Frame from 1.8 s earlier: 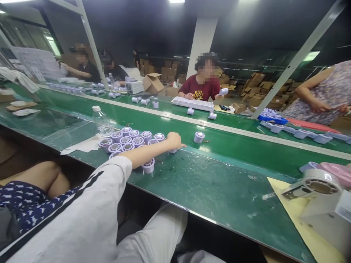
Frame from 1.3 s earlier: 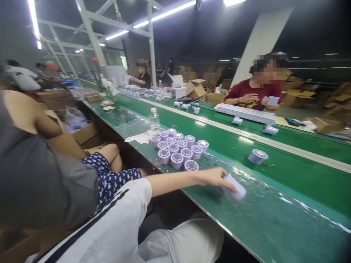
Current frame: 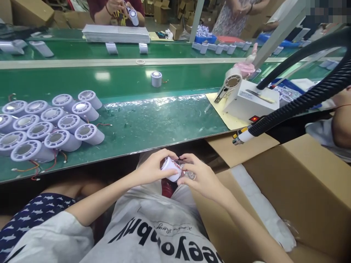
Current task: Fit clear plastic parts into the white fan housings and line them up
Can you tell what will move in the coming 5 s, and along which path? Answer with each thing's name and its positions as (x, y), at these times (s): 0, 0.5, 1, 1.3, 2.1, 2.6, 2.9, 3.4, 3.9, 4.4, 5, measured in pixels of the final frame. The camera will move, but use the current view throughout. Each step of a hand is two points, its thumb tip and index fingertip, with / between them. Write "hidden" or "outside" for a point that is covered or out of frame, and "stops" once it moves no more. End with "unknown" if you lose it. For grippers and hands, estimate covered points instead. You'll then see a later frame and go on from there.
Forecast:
white fan housing: (171, 169) (178, 172) (180, 173) (181, 176) (181, 178) (181, 179) (181, 179) (191, 169) (225, 153) (223, 162) (210, 183)
clear plastic sleeve: (187, 170) (188, 172) (189, 174) (191, 177) (191, 180) (193, 182) (192, 181) (201, 174) (232, 159) (232, 167) (221, 187)
left hand: (178, 173)/(178, 160) (178, 186)/(185, 160) (177, 188)/(184, 158) (177, 193)/(186, 161) (176, 196)/(187, 164) (175, 199)/(187, 167) (178, 194)/(185, 166) (184, 184)/(193, 148) (219, 160)/(230, 138) (216, 171)/(228, 153) (203, 199)/(213, 167)
right hand: (179, 178)/(180, 177) (193, 163)/(194, 178) (187, 187)/(186, 169) (189, 188)/(188, 168) (193, 172)/(188, 171) (191, 166)/(179, 184) (193, 164)/(178, 186) (193, 184)/(199, 166) (224, 164)/(232, 156) (225, 173)/(227, 158) (216, 196)/(213, 173)

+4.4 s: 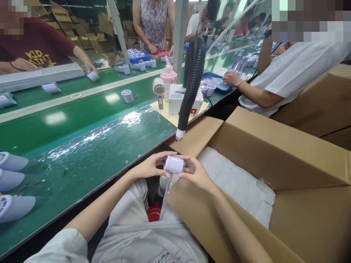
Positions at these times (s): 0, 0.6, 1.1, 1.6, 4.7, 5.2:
white fan housing: (174, 164) (132, 208) (105, 228) (108, 221) outside outside
clear plastic sleeve: (183, 166) (169, 195) (163, 204) (161, 199) hidden hidden
white fan housing: hidden hidden hidden hidden (33, 180) outside
left hand: (170, 177)/(177, 154) (152, 219)/(159, 178) (149, 231)/(153, 188) (148, 220)/(152, 187) (45, 186)/(35, 174) outside
right hand: (178, 175)/(179, 158) (166, 208)/(161, 184) (159, 226)/(155, 188) (160, 215)/(158, 180) unknown

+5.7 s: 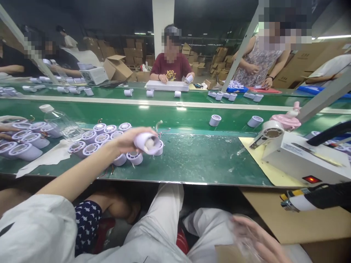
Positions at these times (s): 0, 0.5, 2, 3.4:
white fan housing: (147, 142) (203, 211) (216, 229) (217, 235)
clear plastic sleeve: hidden (221, 224) (230, 238) (233, 247)
left hand: (154, 133)/(156, 140) (212, 219)/(211, 206) (212, 253)/(225, 213) (213, 261)/(229, 225)

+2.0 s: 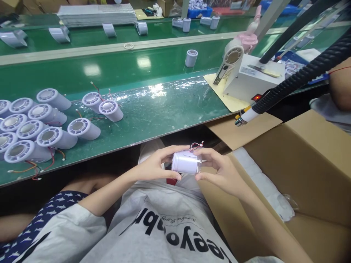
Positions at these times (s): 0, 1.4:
left hand: (183, 181)/(191, 148) (184, 185)/(194, 155)
right hand: (193, 175)/(193, 156) (197, 151)/(187, 174)

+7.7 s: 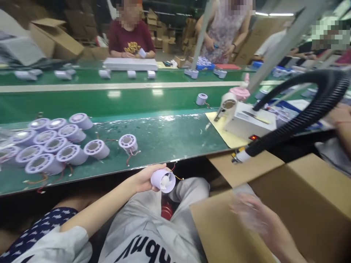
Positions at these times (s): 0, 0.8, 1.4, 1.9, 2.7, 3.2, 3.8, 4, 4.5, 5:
white fan housing: (163, 180) (188, 193) (191, 196) (193, 201) (193, 204) (194, 204) (192, 210) (192, 211) (192, 204) (194, 213)
clear plastic sleeve: hidden (199, 197) (202, 201) (204, 205) (204, 208) (206, 209) (205, 216) (206, 217) (205, 207) (206, 218)
left hand: (167, 164)/(171, 174) (190, 212)/(196, 185) (190, 214)/(198, 180) (187, 224)/(201, 186) (186, 224)/(200, 188) (184, 225)/(201, 190) (184, 234)/(202, 195) (183, 236)/(202, 196) (187, 221)/(195, 187) (185, 235)/(200, 192)

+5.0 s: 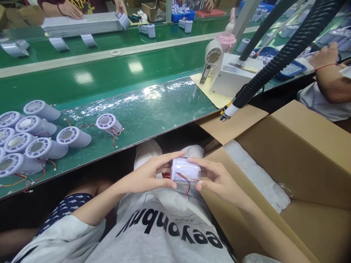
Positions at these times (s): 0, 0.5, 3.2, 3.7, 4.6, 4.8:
white fan housing: (185, 170) (187, 170) (117, 71) stops
white fan housing: (109, 123) (109, 123) (148, 152) (168, 159) (175, 153) (178, 159)
clear plastic sleeve: hidden hidden (236, 155) (189, 151) (189, 158) (189, 158)
left hand: (179, 190)/(189, 152) (179, 189)/(188, 152) (156, 136)/(159, 146) (177, 150)/(179, 155) (184, 169)/(182, 145) (182, 176)/(185, 150)
right hand: (195, 184)/(186, 159) (196, 184)/(189, 154) (246, 155)/(228, 149) (189, 154)/(181, 144) (188, 155)/(190, 163) (191, 152)/(196, 161)

